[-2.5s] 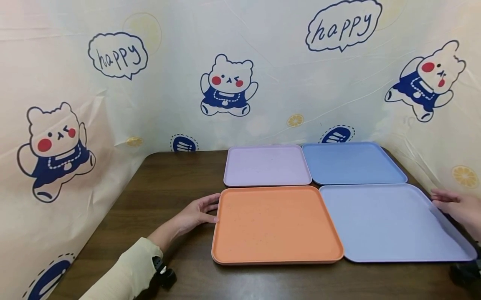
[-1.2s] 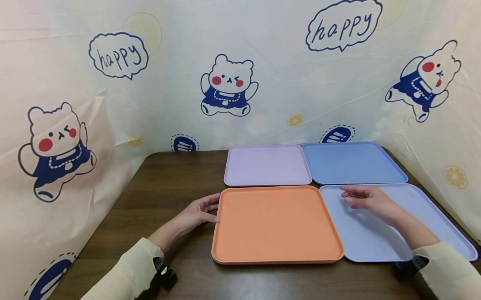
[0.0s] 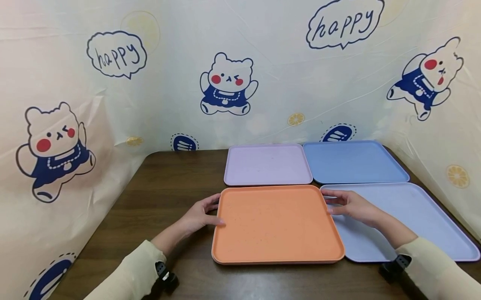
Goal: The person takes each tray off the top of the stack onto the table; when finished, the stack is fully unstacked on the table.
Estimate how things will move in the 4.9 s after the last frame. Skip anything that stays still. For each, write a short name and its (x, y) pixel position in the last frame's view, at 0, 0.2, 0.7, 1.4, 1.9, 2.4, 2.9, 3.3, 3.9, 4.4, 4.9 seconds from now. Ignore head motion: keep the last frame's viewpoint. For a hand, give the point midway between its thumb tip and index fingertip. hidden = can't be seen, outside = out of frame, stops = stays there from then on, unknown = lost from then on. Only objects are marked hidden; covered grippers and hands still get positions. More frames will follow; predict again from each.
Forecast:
orange plastic tray: (275, 222) (275, 222) (274, 222) (273, 221) (271, 219) (264, 218) (262, 217) (262, 217) (260, 215) (245, 201) (220, 188)
left hand: (217, 207) (216, 207) (216, 208) (215, 206) (213, 202) (207, 198) (205, 202) (205, 205) (202, 200) (187, 191) (164, 183)

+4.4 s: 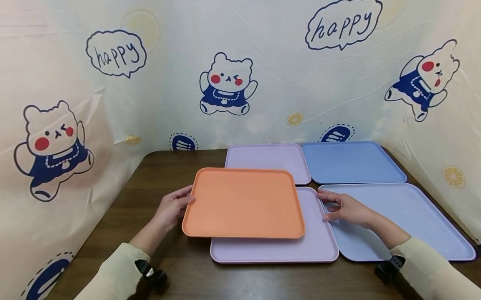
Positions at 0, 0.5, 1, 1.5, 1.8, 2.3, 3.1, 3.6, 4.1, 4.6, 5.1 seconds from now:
orange plastic tray: (244, 201) (219, 188) (189, 181) (174, 182) (174, 183) (176, 181) (176, 177) (178, 174) (181, 172) (183, 171) (184, 169)
left hand: (186, 191) (162, 182) (134, 184) (120, 186) (120, 187) (123, 189) (123, 189) (124, 190) (127, 192) (128, 189) (130, 188)

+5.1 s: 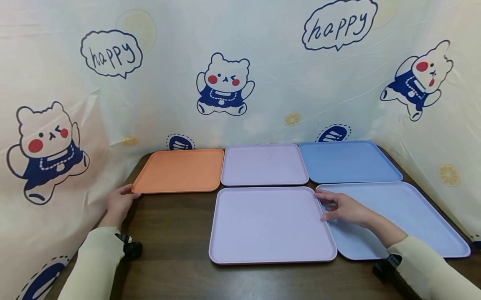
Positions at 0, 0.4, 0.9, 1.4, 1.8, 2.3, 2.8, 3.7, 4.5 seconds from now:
left hand: (127, 190) (127, 190) (127, 189) (135, 185) (160, 188) (192, 196) (208, 202) (212, 210) (211, 203)

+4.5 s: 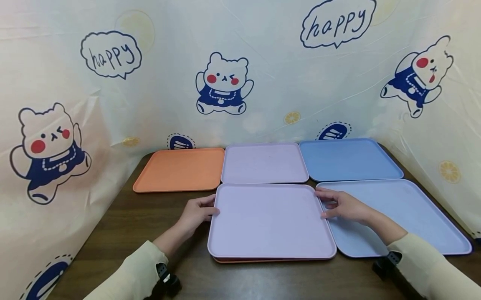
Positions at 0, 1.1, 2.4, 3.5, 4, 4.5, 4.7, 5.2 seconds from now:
lilac plastic tray: (268, 219) (242, 214) (172, 207) hidden hidden (162, 223) stops
left hand: (211, 202) (183, 196) (117, 195) unknown

